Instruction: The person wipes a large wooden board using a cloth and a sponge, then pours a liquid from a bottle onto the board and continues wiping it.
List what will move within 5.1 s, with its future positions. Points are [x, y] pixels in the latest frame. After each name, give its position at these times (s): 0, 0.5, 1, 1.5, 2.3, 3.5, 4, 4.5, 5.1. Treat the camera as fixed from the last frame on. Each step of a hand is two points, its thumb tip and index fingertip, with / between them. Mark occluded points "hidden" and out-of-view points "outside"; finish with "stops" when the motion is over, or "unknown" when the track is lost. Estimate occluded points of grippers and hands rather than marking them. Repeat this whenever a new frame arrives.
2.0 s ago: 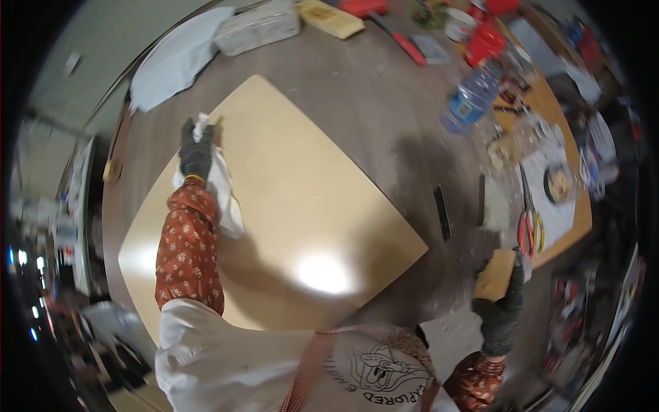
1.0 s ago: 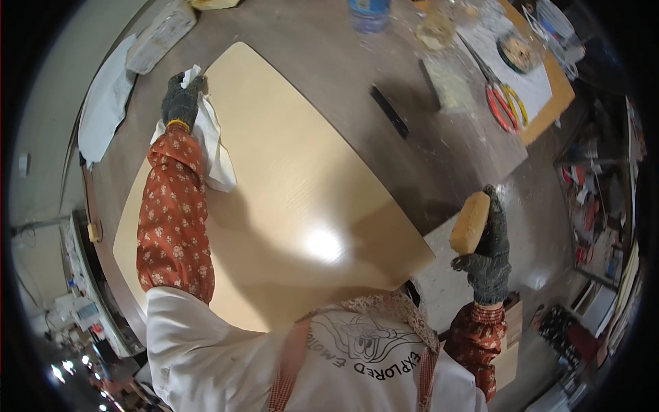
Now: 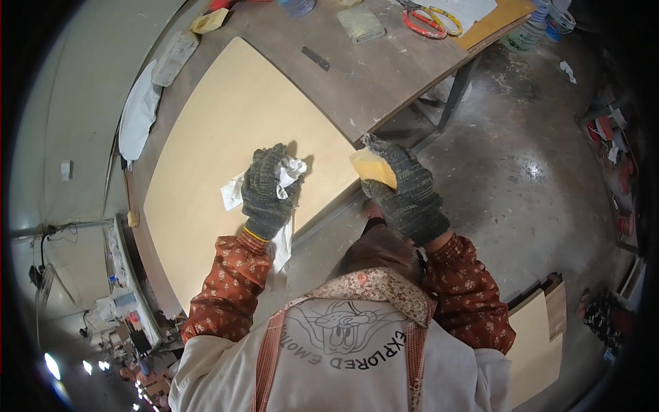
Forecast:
white cloth: [280, 191] [273, 195] [272, 198] [276, 200] [277, 190] [280, 192] [276, 189] [343, 198] [348, 189]
yellow sponge block: [374, 169] [365, 165] [377, 174] [386, 174] [407, 162] [380, 159] [386, 173] [440, 204] [477, 217]
left hand: [295, 176]/[279, 149] [289, 176]/[274, 152] [285, 179]/[271, 155] [288, 180]/[274, 156] [294, 178]/[278, 152] [296, 181]/[278, 152] [293, 178]/[280, 152] [345, 190]/[362, 164] [384, 227]/[386, 222]
right hand: [371, 185]/[371, 152] [367, 174]/[368, 144] [375, 182]/[378, 152] [386, 182]/[379, 156] [412, 165]/[401, 139] [379, 167]/[374, 141] [375, 181]/[386, 153] [432, 209]/[446, 189] [468, 218]/[487, 203]

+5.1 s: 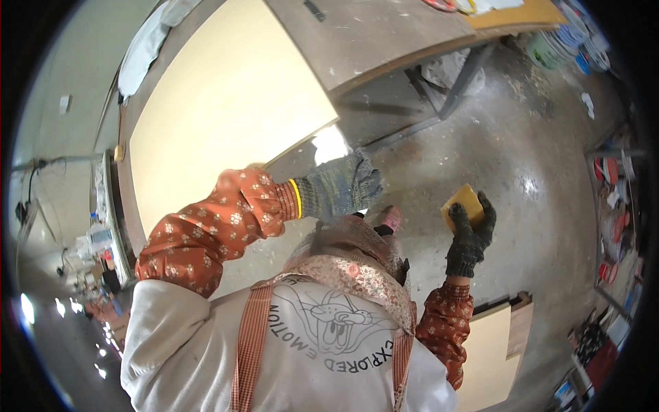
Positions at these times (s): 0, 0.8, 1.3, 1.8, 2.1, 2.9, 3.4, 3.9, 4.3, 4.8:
white cloth: [331, 146] [285, 121] [229, 171] [169, 185] [269, 70] [419, 9] [441, 7] stops
yellow sponge block: [463, 208] [475, 93] [475, 77] [500, 141] [563, 178] [599, 135] [569, 53] [537, 22] outside [520, 0]
left hand: [361, 194]/[364, 189] [287, 145]/[286, 133] [232, 192]/[224, 184] [183, 154]/[167, 157] [277, 81]/[250, 72] [449, 33]/[438, 5] [411, 35]/[394, 16] [444, 101]/[443, 98] [447, 107]/[447, 103] [449, 111]/[446, 107]
right hand: [454, 207]/[477, 196] [464, 95]/[479, 78] [464, 78]/[478, 68] [492, 138]/[516, 129] [561, 173]/[578, 167] [598, 128]/[605, 122] [568, 54]/[567, 40] [539, 24]/[526, 0] [536, 1]/outside [528, 8]/outside

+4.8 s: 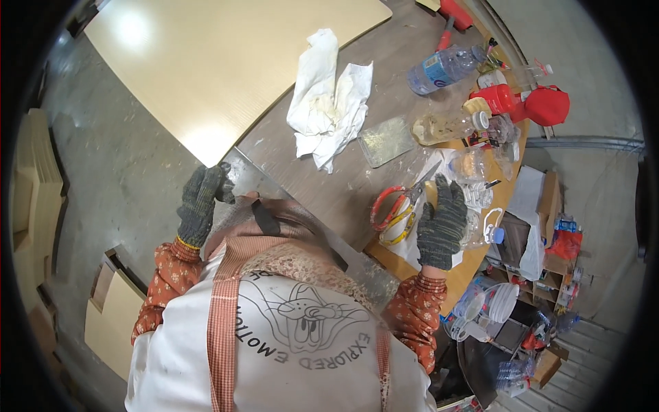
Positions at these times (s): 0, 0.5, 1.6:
yellow sponge block: [432, 193] [421, 200] [431, 205]
clear plastic bottle top with blue cap and white handle: [475, 229] [475, 229] [495, 229]
left hand: [213, 173]/[224, 170] [212, 174]/[223, 174] [409, 226]/[437, 200]
right hand: [429, 205]/[439, 178] [430, 207]/[454, 183] [512, 229]/[521, 217]

